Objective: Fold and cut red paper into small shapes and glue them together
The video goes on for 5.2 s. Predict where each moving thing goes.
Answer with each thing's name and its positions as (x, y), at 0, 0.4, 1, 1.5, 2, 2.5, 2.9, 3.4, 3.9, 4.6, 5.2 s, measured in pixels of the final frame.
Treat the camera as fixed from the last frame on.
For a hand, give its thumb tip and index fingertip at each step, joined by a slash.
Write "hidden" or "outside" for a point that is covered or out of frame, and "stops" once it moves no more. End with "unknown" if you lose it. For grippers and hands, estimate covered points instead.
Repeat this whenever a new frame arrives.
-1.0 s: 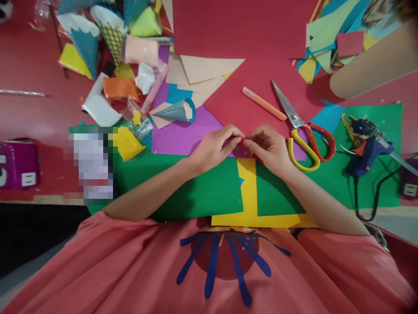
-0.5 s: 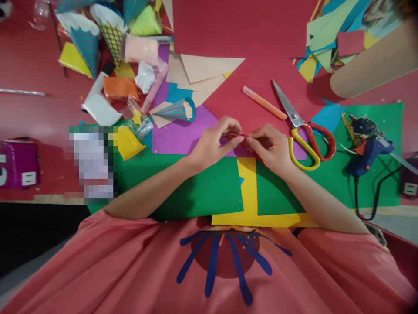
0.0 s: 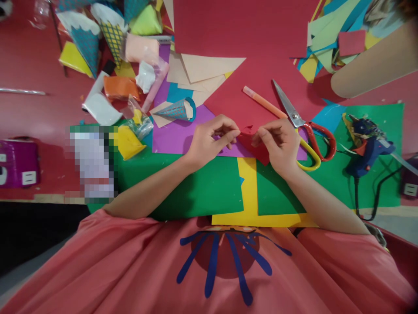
small cut red paper piece: (251, 140) (252, 142) (247, 138) (246, 139) (244, 140) (251, 146) (247, 147) (250, 153) (248, 140) (250, 138) (237, 148)
left hand: (243, 132)/(236, 134) (240, 136)/(238, 134) (245, 143)/(242, 128) (240, 135)/(240, 136) (236, 133)/(235, 134) (242, 141)/(239, 140) (236, 138)/(236, 141) (245, 146)/(243, 143) (242, 138)/(237, 137) (237, 133)/(237, 139) (242, 143)/(238, 144)
right hand: (259, 130)/(259, 135) (259, 129)/(254, 124) (240, 147)/(243, 135) (239, 148)/(241, 139) (245, 139)/(245, 137) (252, 129)/(251, 137) (247, 137)/(244, 141) (249, 147)/(247, 151) (249, 138)/(252, 138) (254, 134)/(254, 133) (244, 150)/(243, 147)

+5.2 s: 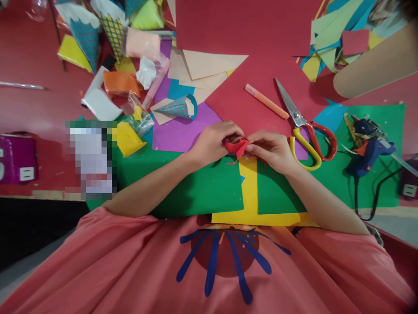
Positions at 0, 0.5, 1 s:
small cut red paper piece: (238, 147) (253, 137) (246, 138)
left hand: (243, 141)/(239, 142) (233, 127)/(236, 125) (240, 140)/(242, 143)
right hand: (246, 149)/(245, 145) (260, 133)/(255, 132) (255, 141)/(242, 141)

